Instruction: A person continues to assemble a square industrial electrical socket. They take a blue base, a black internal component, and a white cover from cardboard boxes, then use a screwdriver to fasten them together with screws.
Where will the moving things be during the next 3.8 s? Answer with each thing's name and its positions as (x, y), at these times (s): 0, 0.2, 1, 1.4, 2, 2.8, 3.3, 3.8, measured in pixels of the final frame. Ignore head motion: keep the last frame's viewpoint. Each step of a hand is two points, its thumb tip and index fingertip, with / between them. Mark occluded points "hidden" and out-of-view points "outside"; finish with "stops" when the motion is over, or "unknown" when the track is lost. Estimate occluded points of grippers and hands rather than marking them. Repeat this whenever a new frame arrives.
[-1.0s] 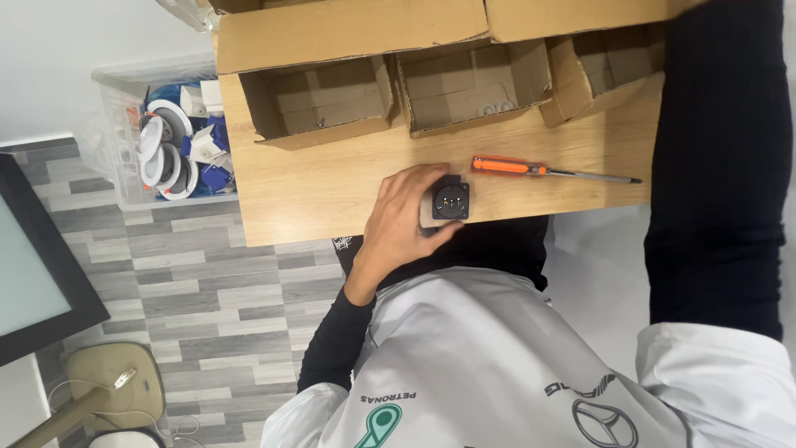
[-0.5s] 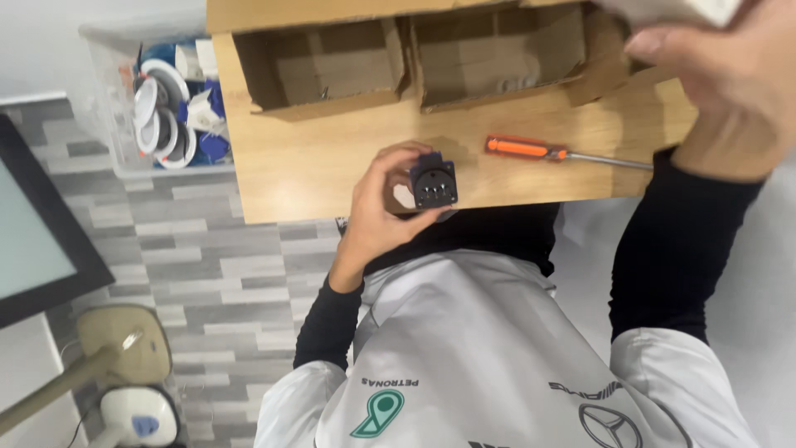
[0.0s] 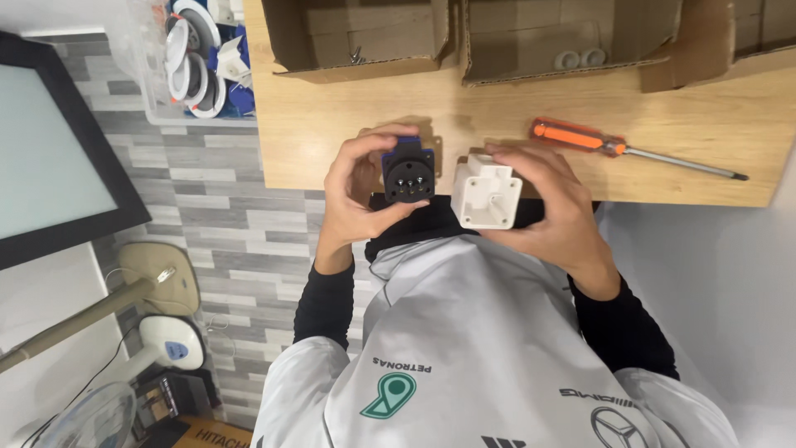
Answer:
blue and black socket insert: (408, 172) (417, 175) (493, 184) (494, 175) (493, 174) (489, 185) stops
white square socket housing: (486, 194) (487, 186) (506, 165) (502, 166) (506, 166) (485, 193) stops
left hand: (425, 199)/(393, 145) (431, 205)/(410, 143) (489, 212)/(493, 183) (492, 208)/(502, 174) (496, 209)/(499, 178) (515, 172)/(500, 150) (506, 82)/(506, 88) (491, 109)/(501, 123)
right hand: (472, 218)/(499, 154) (470, 205)/(498, 149) (479, 191)/(503, 139) (475, 190)/(504, 136) (482, 183)/(504, 137) (586, 147)/(593, 76) (540, 41)/(530, 38) (576, 36)/(586, 86)

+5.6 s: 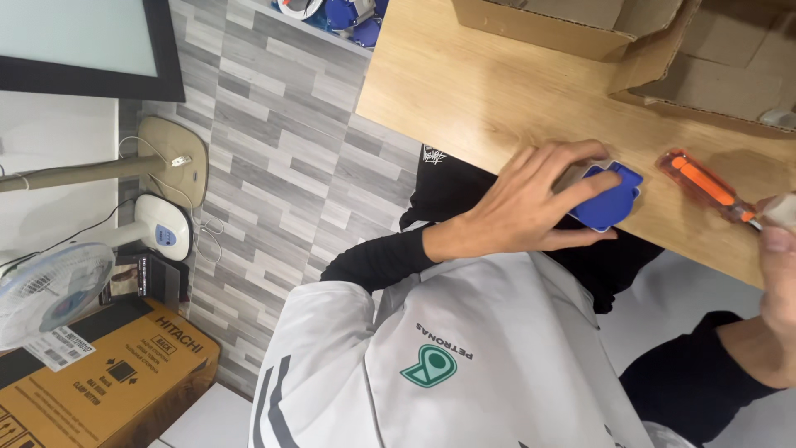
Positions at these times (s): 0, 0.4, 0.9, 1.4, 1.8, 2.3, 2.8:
blue and black socket insert: (606, 198) (594, 172) (613, 189) (635, 213) (668, 241) (671, 250) (658, 246)
white square socket housing: (602, 200) (589, 162) (616, 176) (652, 182) (678, 202) (688, 215) (675, 206)
small white threaded cable gland: hidden (682, 227) (628, 205) (635, 213) hidden hidden hidden
left hand: (616, 236)/(617, 174) (568, 202)/(594, 169) (584, 197)/(606, 188) (612, 218)/(626, 221) (645, 246)/(645, 257) (640, 256)/(645, 265) (641, 241)/(632, 257)

